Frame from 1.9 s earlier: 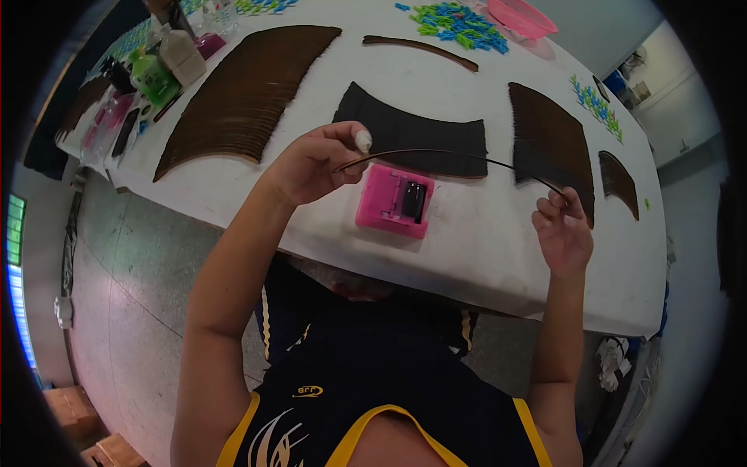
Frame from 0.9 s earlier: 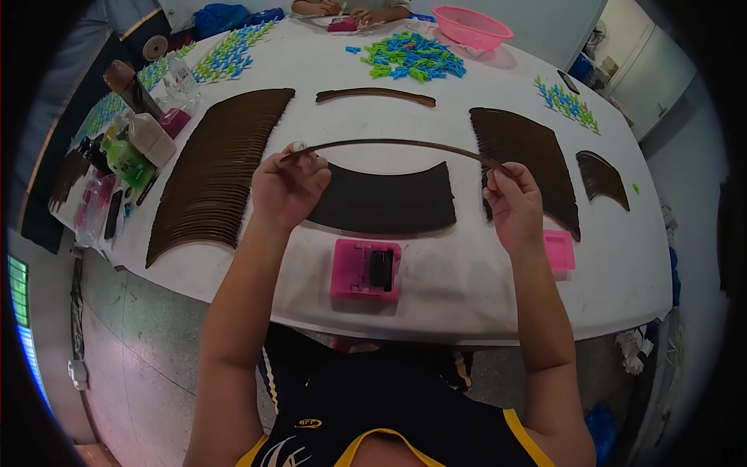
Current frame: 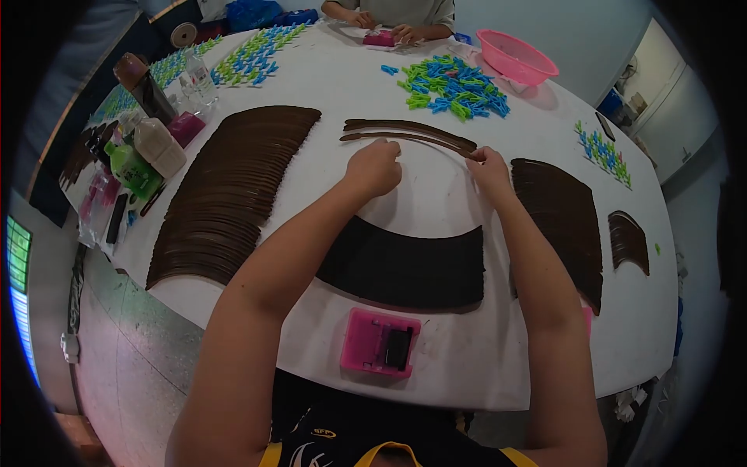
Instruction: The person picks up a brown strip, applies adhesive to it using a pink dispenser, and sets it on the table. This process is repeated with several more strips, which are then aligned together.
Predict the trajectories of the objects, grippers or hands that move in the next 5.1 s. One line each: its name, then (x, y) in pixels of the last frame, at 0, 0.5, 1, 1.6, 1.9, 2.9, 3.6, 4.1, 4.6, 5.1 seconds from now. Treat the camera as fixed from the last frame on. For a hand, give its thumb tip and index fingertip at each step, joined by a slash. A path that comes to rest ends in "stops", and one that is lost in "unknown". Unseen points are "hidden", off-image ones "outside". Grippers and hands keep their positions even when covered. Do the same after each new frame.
curved brown strip: hidden hidden hidden hidden hidden (388, 305) (324, 314) (317, 270) (334, 261) (300, 297)
left hand: (393, 162)/(394, 156) (402, 162)/(394, 150) (406, 157)/(397, 143) (402, 157)/(391, 144) (392, 155)/(376, 144) (381, 186)/(376, 173) (411, 345)/(411, 336) (367, 344)/(378, 345) (364, 340)/(367, 345) (356, 342)/(369, 343)
right hand: (464, 160)/(469, 157) (451, 185)/(465, 170) (450, 177)/(466, 160) (448, 177)/(467, 157) (449, 177)/(467, 157) (461, 315)/(467, 304) (452, 342)/(462, 345) (407, 351)/(406, 342) (397, 346)/(394, 336) (415, 350)/(406, 346)

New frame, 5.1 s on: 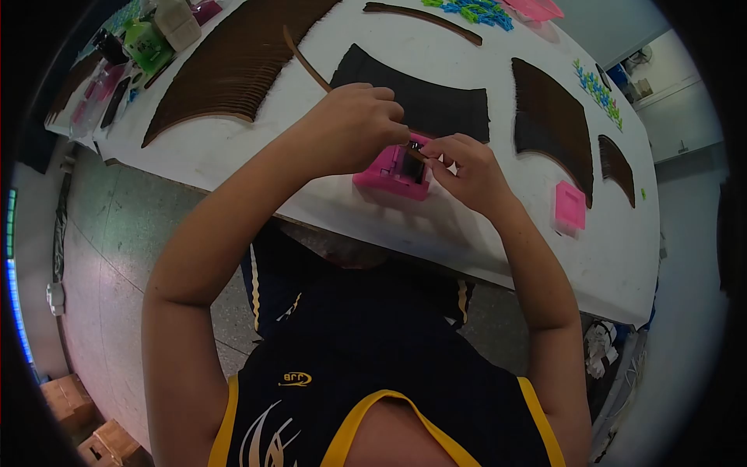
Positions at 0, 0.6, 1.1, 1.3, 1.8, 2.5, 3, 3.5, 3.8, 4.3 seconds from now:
curved brown strip: (329, 90) (326, 116) (435, 163) (449, 167) (492, 167) (511, 140) (488, 101) (466, 46) (447, 24) (426, 22)
left hand: (379, 139)/(393, 138) (387, 157)/(405, 150) (393, 159)/(409, 152) (392, 155)/(414, 150) (418, 154)/(432, 153) (433, 135)/(446, 127) (371, 94)/(382, 84) (346, 33)/(358, 29) (387, 26)/(395, 20) (414, 29)/(417, 33)
right hand: (434, 160)/(427, 152) (446, 168)/(437, 160) (532, 209)/(529, 202) (542, 217)/(539, 209) (577, 198)/(576, 189) (595, 159)/(595, 153) (585, 182)/(579, 160) (546, 106)/(547, 99) (511, 57)/(512, 55) (473, 48)/(476, 49)

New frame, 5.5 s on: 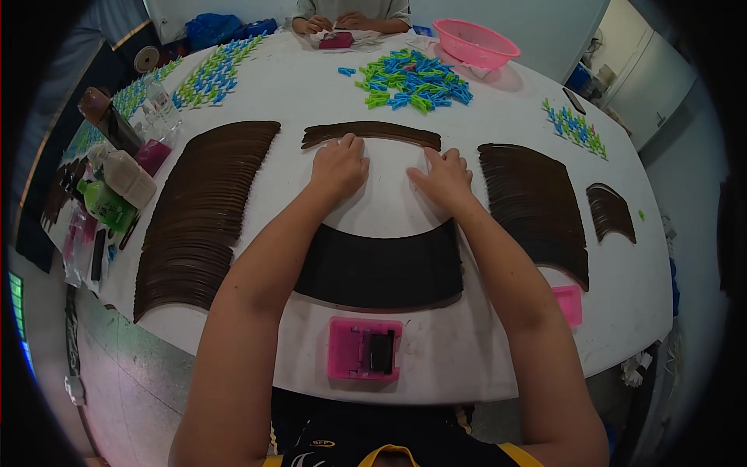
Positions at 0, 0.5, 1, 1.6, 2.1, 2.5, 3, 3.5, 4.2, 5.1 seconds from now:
curved brown strip: hidden hidden hidden (374, 310) (380, 307) (384, 335) (286, 271) (305, 260) (276, 314) (393, 346)
left hand: (365, 161)/(358, 147) (366, 161)/(357, 147) (358, 160)/(342, 150) (358, 162)/(341, 150) (332, 247)/(328, 239) (366, 341)/(364, 332) (337, 347)/(348, 348) (342, 351)/(342, 356) (340, 351)/(353, 350) (352, 353)/(369, 350)
right hand: (411, 173)/(428, 152) (411, 174)/(428, 151) (415, 181)/(431, 156) (441, 315)/(443, 306) (450, 304)/(450, 302) (430, 334)/(438, 334) (394, 353)/(393, 346) (379, 353)/(374, 342) (406, 352)/(395, 350) (489, 348)/(481, 346)

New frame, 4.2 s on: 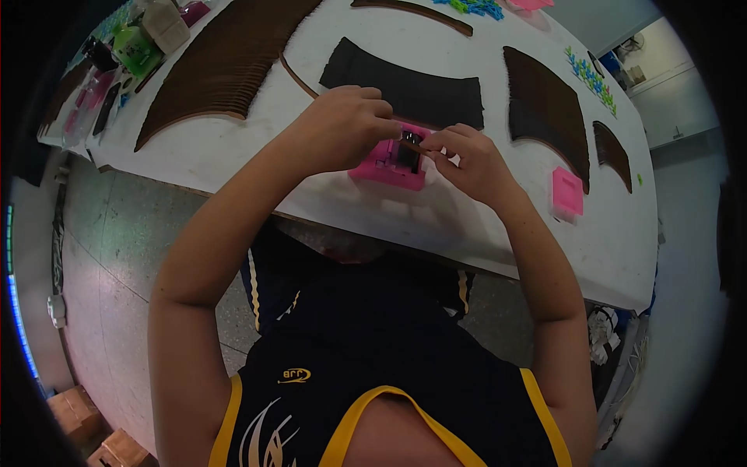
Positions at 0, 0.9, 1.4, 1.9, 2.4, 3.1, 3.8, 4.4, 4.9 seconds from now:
curved brown strip: (315, 96) (422, 150) (445, 155) (450, 158) (510, 138) (479, 128) (425, 134) (419, 143) (416, 145)
left hand: (373, 137)/(388, 134) (382, 148)/(403, 141) (385, 148)/(404, 141) (387, 147)/(406, 141) (418, 143)/(430, 137) (382, 108)/(392, 101) (307, 111)/(314, 101) (300, 115)/(302, 106) (292, 115)/(296, 104)
right hand: (436, 153)/(427, 146) (507, 184)/(502, 178) (543, 200)/(539, 191) (537, 203)/(534, 196) (605, 155)/(603, 141) (596, 166)/(591, 154) (557, 181)/(547, 170) (548, 186)/(539, 176) (541, 183)/(531, 172)

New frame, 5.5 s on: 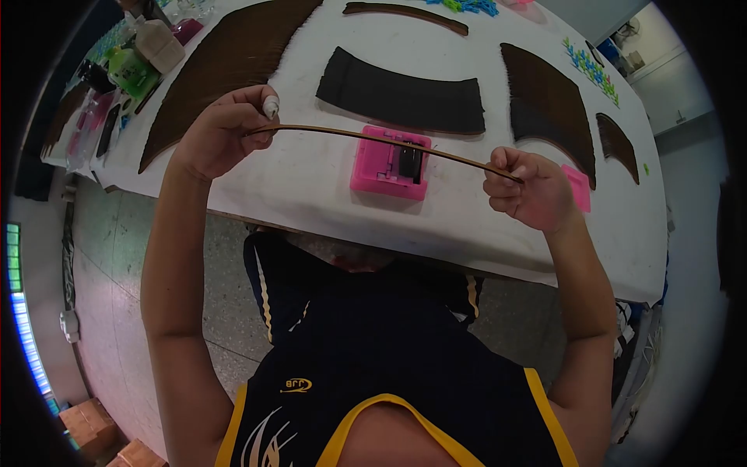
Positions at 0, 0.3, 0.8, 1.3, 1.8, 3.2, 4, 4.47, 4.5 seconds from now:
curved brown strip: (388, 141) (377, 144) (369, 137) (345, 141) (343, 140) (453, 168) (498, 169) (490, 95) (490, 91)
left hand: (260, 120)/(263, 111) (256, 121)/(261, 109) (252, 123)/(257, 114) (235, 129)/(243, 127) (236, 127)/(244, 125) (384, 157)/(402, 153) (410, 129)/(425, 126) (369, 97)/(378, 90) (368, 95)/(376, 87)
right hand: (521, 172)/(506, 168) (518, 177)/(502, 170) (500, 175)/(486, 162) (450, 164)/(434, 157) (447, 165)/(432, 158) (542, 204)/(536, 196) (587, 217)/(586, 211) (591, 179)/(580, 151) (590, 175)/(579, 142)

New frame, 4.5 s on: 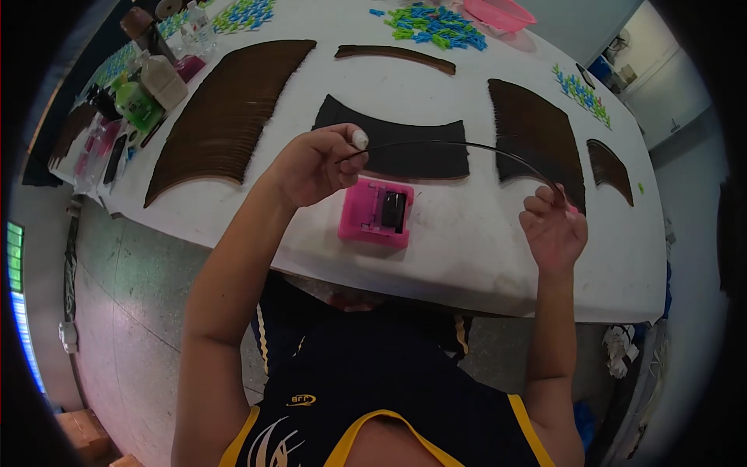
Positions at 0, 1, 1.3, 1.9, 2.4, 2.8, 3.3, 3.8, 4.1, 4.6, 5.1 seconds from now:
curved brown strip: (462, 144) (411, 59) (397, 57) (395, 62) (399, 58) (399, 57) (397, 57) hidden hidden hidden hidden
left hand: (348, 153)/(356, 145) (361, 71)/(370, 64) (374, 67)/(382, 67) (389, 87)/(384, 78) (395, 79)/(385, 69) (397, 77)/(386, 65) (387, 79)/(371, 68) (378, 79)/(359, 66) (377, 80)/(357, 66) (331, 34)/(331, 23) unknown
right hand: (570, 214)/(558, 181) (471, 75)/(472, 74) (449, 72)/(452, 72) (445, 96)/(455, 86) (428, 94)/(444, 82) (428, 92)/(444, 79) (426, 92)/(444, 77) (427, 93)/(445, 78) (427, 93)/(446, 77) (432, 97)/(449, 81) (465, 148)/(465, 139)

